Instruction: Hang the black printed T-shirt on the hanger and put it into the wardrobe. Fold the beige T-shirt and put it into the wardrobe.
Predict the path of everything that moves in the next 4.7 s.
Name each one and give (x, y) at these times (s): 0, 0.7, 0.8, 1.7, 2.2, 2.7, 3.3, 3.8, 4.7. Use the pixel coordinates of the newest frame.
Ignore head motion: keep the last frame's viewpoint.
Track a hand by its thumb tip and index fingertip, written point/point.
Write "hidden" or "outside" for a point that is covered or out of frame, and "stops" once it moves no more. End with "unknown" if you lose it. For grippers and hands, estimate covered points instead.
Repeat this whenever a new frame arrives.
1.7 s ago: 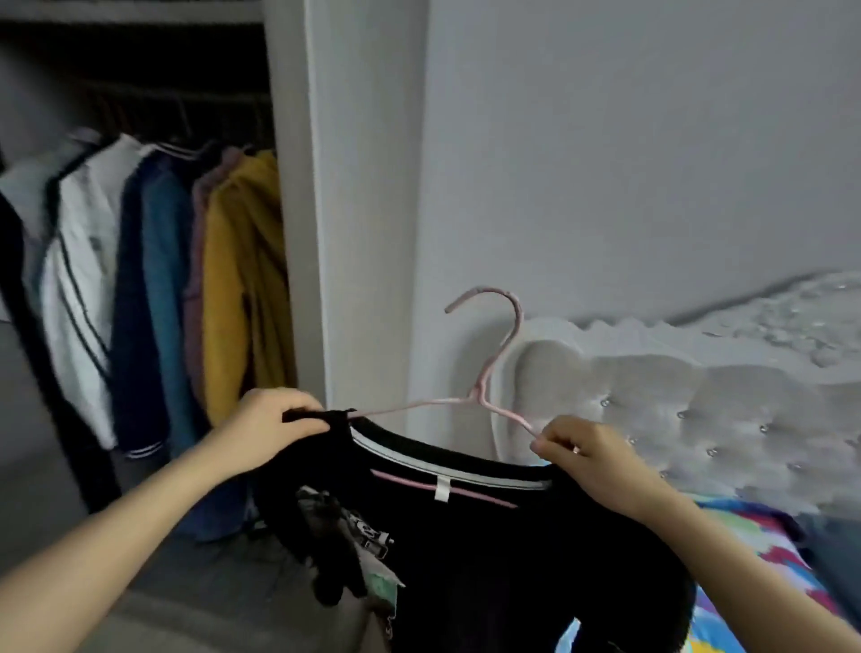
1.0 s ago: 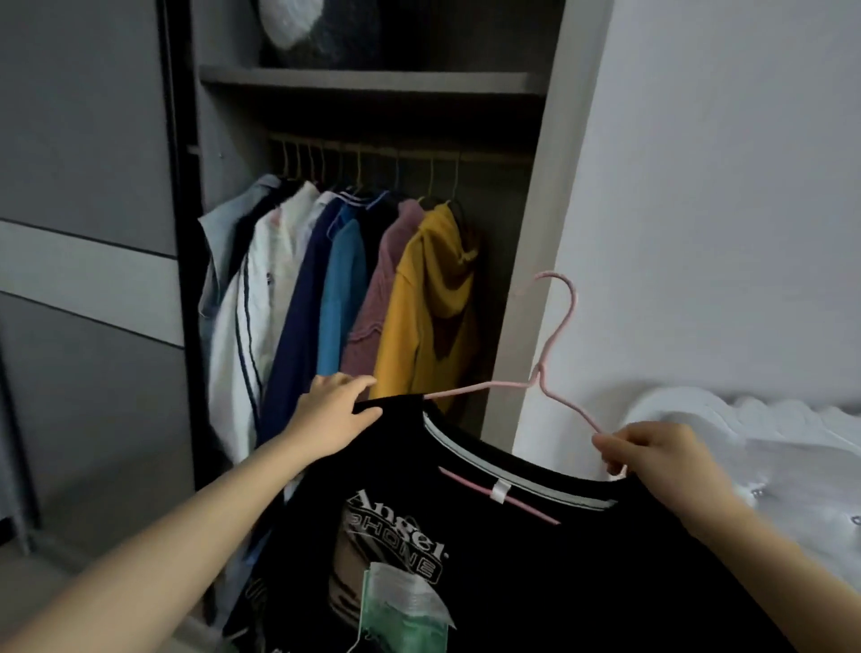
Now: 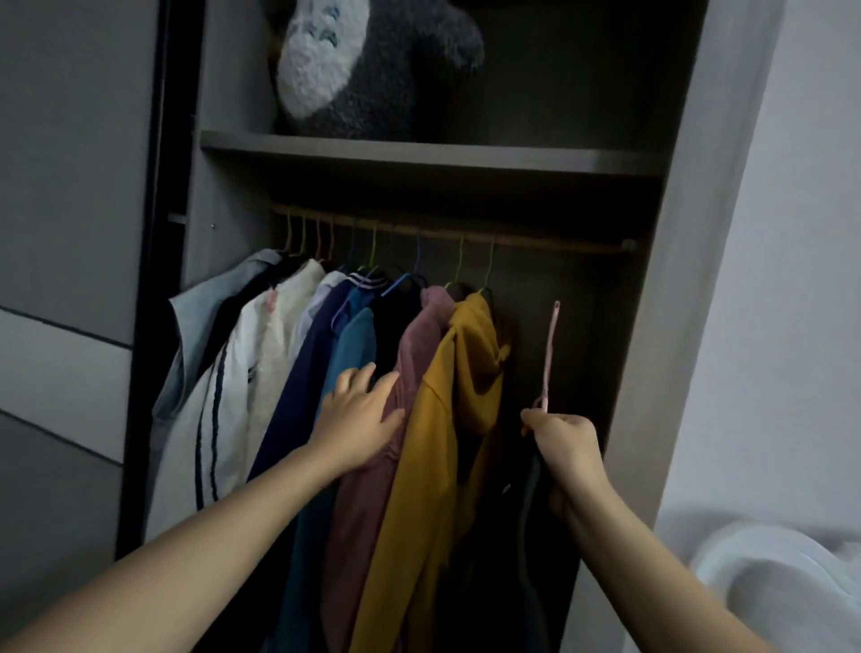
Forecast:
black printed T-shirt: (518, 565) (547, 433) (555, 432) (424, 510) stops
pink clothes hanger: (545, 397) (540, 277) (536, 278) (512, 293) (512, 293) (512, 293) (512, 293) (512, 293) hidden
gray sliding wardrobe door with white band: (70, 370) (70, 370) (70, 370) (70, 370) (70, 370) (70, 370) (52, 367) (84, 379) (262, 442)
left hand: (404, 401)/(395, 361) (426, 348)/(427, 310) (422, 350)/(422, 313) (182, 408)/(180, 386) (48, 462)/(28, 416) (143, 426)/(120, 396) (162, 453)/(134, 408) (190, 483)/(183, 428) (271, 467)/(293, 440)
right hand: (518, 416)/(516, 432) (540, 287)/(539, 293) (540, 290)/(537, 297) (317, 367)/(318, 346) (225, 490)/(213, 455) (143, 395)/(115, 367) (135, 395)/(149, 391) (202, 425)/(198, 411) (421, 523)/(418, 474)

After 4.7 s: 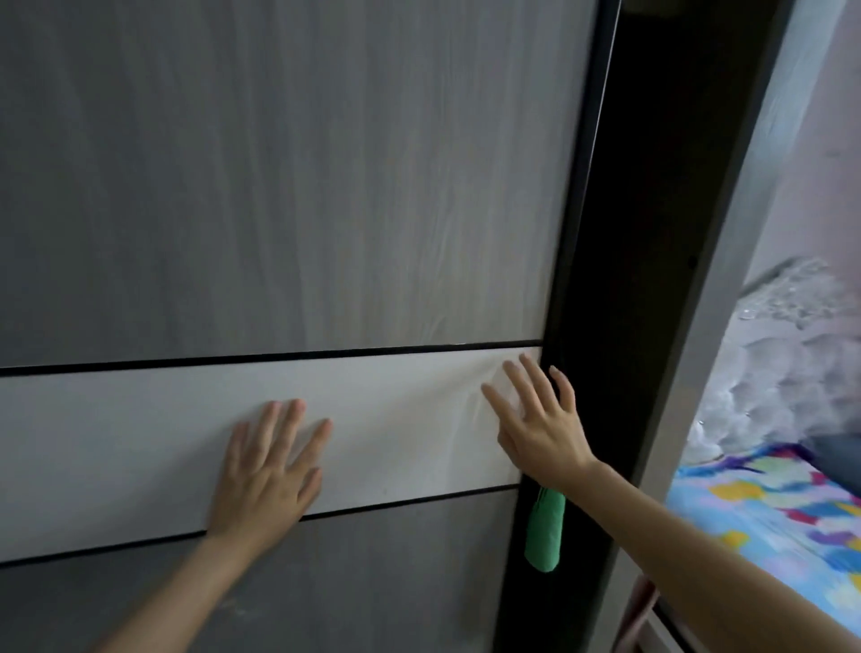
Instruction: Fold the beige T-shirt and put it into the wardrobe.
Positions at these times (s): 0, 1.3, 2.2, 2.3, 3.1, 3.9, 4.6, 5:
gray sliding wardrobe door with white band: (276, 431) (343, 426) outside stops
left hand: (318, 453)/(319, 411) (278, 531)/(274, 471) unknown
right hand: (515, 430)/(498, 388) (422, 438)/(442, 398) outside outside outside outside outside outside

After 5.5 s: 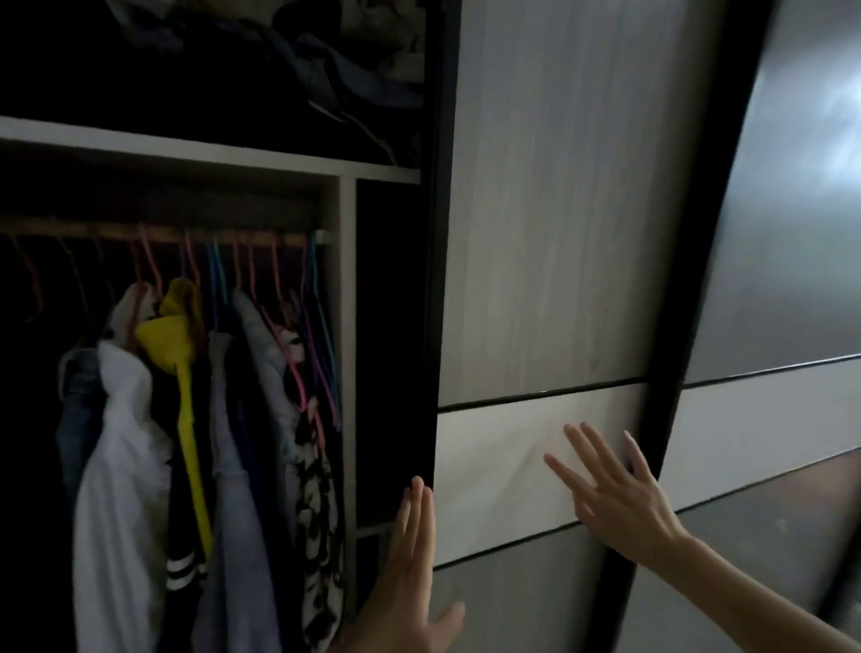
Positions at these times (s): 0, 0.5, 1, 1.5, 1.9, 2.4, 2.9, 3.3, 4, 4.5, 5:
gray sliding wardrobe door with white band: (538, 464) (606, 443) (617, 442) (618, 431) (618, 414) (615, 405) hidden hidden hidden hidden hidden
left hand: (466, 586)/(401, 487) (601, 539)/(566, 441) (609, 513)/(588, 438) (617, 402)/(581, 363) (652, 396)/(621, 366) (658, 419)/(628, 378) outside outside unknown
right hand: (580, 488)/(547, 443) (669, 469)/(676, 427) (667, 449)/(668, 419) (665, 440)/(672, 416) (666, 443)/(678, 423) (750, 533)/(769, 503) outside unknown

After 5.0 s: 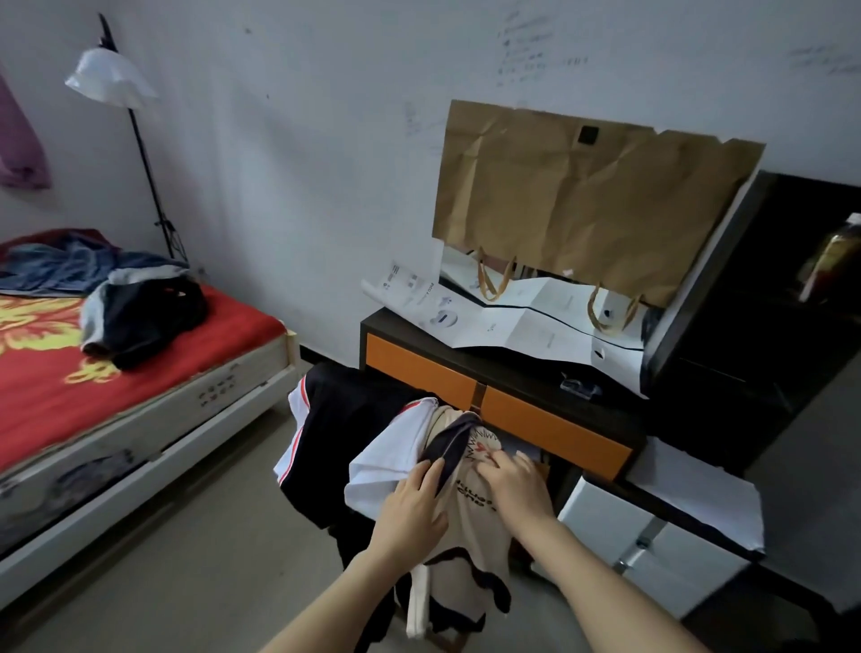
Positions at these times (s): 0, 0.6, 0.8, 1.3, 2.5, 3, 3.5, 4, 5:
beige T-shirt with dark trim: (464, 512) (452, 513) (440, 528) (337, 607) outside outside outside outside outside
left hand: (444, 501)/(441, 447) (416, 562)/(418, 536) (393, 610)/(399, 583) outside outside outside outside outside outside
right hand: (483, 466)/(471, 448) (484, 527)/(488, 514) (479, 546)/(480, 533) (323, 605)/(332, 604) outside outside outside outside outside

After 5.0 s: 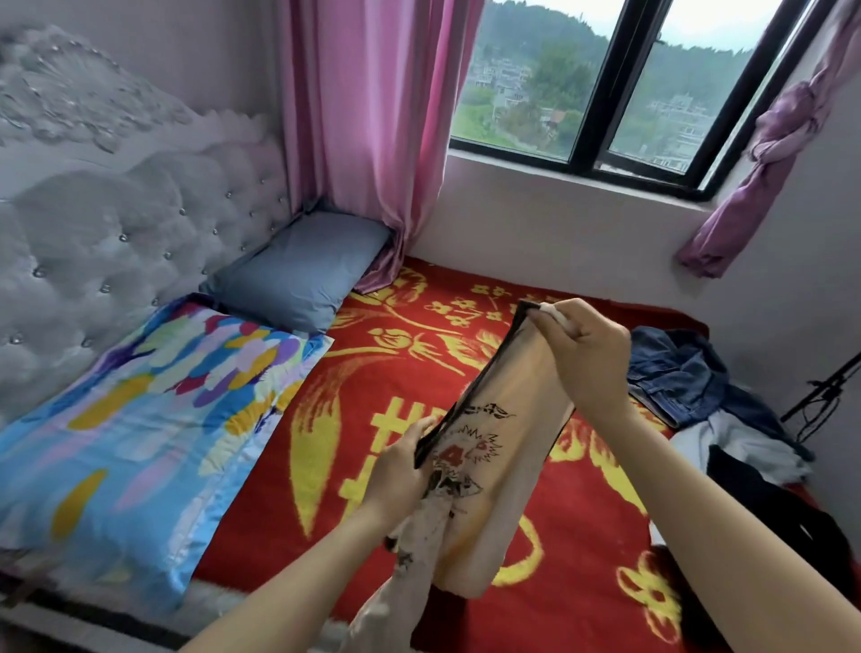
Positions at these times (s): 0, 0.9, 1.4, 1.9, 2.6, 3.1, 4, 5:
beige T-shirt with dark trim: (478, 471) (482, 390) (469, 394) (400, 395) (378, 476) (380, 525) (379, 509) (374, 526)
left hand: (443, 442)/(444, 423) (356, 147)/(338, 157) unknown
right hand: (533, 307)/(544, 326) (703, 237)/(737, 280) (726, 230)/(738, 284) (519, 280)/(537, 299) (475, 404)/(482, 412) (475, 557)/(476, 543) (481, 467)/(483, 467) (457, 569)/(470, 556)

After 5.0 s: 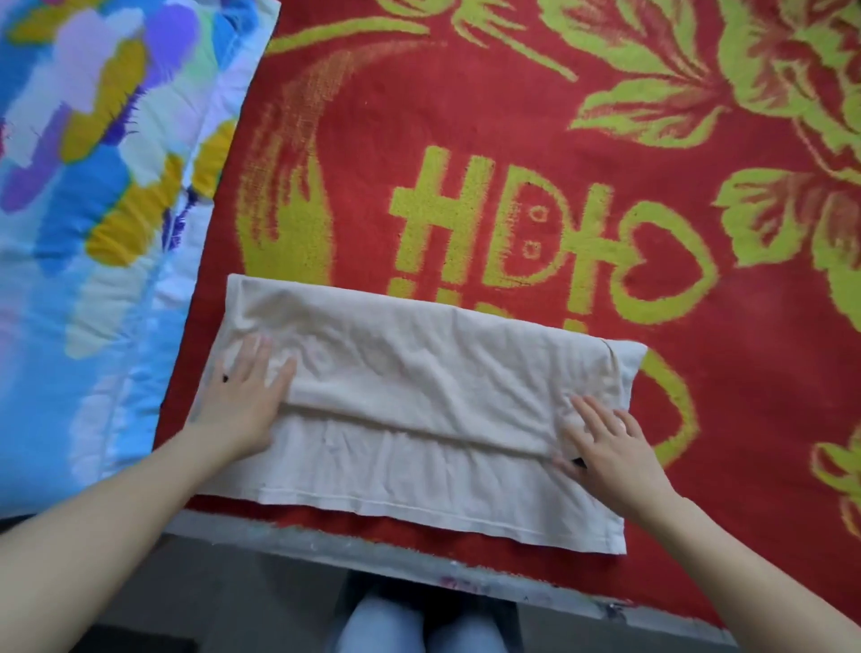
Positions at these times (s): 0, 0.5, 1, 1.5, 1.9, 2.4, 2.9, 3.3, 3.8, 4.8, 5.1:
beige T-shirt with dark trim: (417, 411) (410, 413) (425, 408) (420, 423) (417, 426) (416, 423) (276, 400) (299, 400) (294, 403) outside hidden
left hand: (261, 405)/(290, 346) (275, 294)/(280, 291) (241, 414)/(256, 401) (392, 453)/(381, 395) (338, 407)/(295, 383) (382, 451)/(369, 391) (124, 470)/(63, 458) (316, 485)/(300, 399) (315, 504)/(303, 412) outside unknown
right hand: (561, 476)/(582, 452) (610, 356)/(604, 356) (631, 471)/(620, 455) (502, 459)/(511, 406) (601, 443)/(651, 415) (600, 442)/(605, 440) (254, 426)/(261, 379) (407, 534)/(372, 451) (376, 428)/(352, 426) outside unknown

